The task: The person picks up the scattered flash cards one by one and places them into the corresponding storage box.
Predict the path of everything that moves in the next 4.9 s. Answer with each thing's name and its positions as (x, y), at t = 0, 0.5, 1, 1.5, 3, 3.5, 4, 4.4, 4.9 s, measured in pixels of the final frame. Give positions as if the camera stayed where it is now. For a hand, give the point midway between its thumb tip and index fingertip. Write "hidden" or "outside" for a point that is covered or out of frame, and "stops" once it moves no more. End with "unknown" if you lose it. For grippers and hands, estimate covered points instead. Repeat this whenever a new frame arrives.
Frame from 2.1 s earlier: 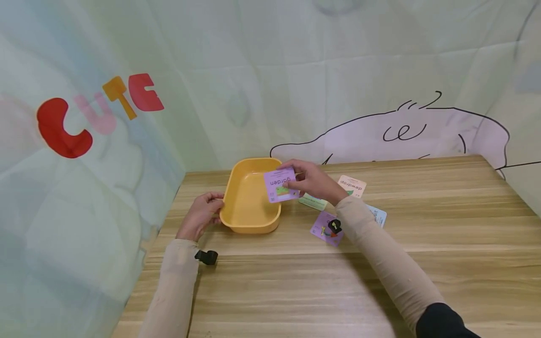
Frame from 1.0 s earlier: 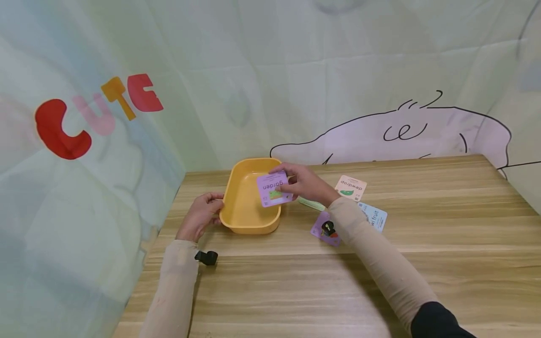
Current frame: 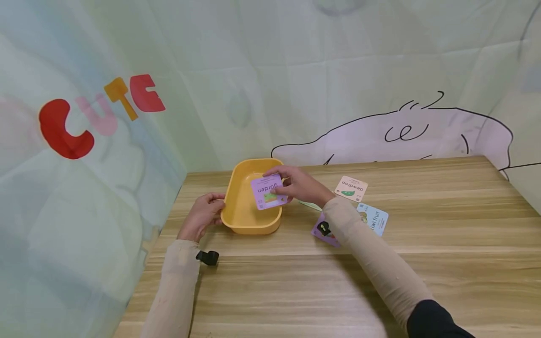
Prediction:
purple garden flash card: (270, 192) (266, 193) (261, 194) (257, 197) (255, 203) stops
right hand: (258, 185) (255, 187) (251, 188) (247, 190) (246, 195) stops

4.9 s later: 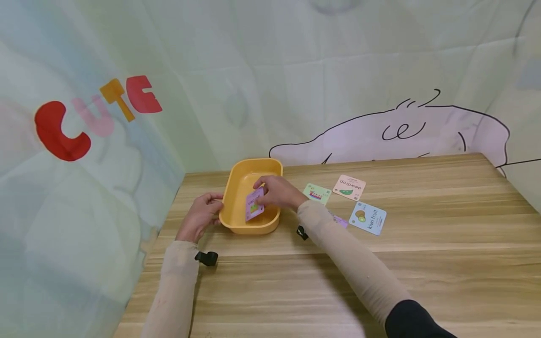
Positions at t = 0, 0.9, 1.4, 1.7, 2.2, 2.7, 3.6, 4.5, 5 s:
right hand: (246, 196) (247, 194) (247, 194) (247, 193) (247, 193) (246, 193) (246, 191) (247, 189) (257, 189)

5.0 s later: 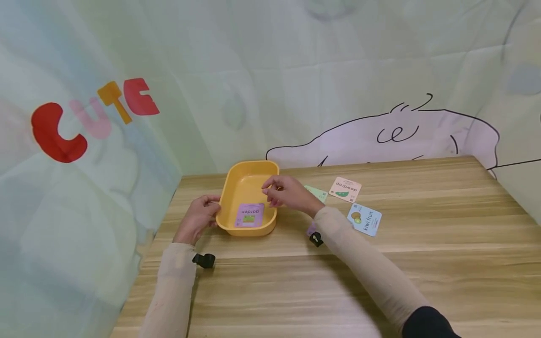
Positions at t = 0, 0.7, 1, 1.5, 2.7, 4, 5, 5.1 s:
right hand: (254, 191) (268, 191) (274, 192) (288, 195) (328, 205) (350, 209) stops

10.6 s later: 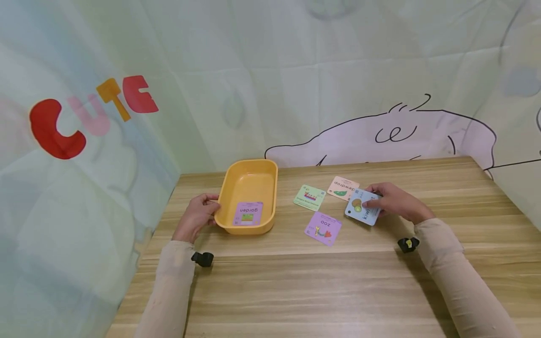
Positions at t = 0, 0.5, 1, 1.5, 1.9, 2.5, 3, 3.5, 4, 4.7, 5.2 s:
light blue kiwi fruit flash card: (363, 207) (363, 203) (363, 200) (363, 199) (363, 198) (363, 197) (362, 197) (363, 196) (362, 193) (357, 190) (354, 189)
right hand: (351, 203) (351, 199) (351, 196) (351, 195) (351, 193) (351, 194) (350, 193) (351, 192) (351, 189) (347, 187) (342, 186)

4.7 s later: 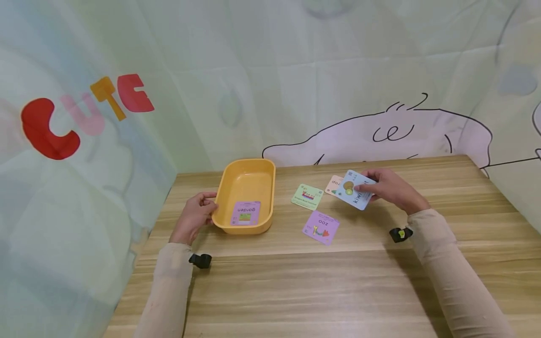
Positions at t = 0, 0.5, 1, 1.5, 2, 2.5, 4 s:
light blue kiwi fruit flash card: (355, 190) (352, 188) (348, 189) (345, 189) (343, 189) (340, 189) (329, 187)
right hand: (344, 186) (340, 185) (337, 185) (334, 184) (331, 185) (328, 185) (317, 184)

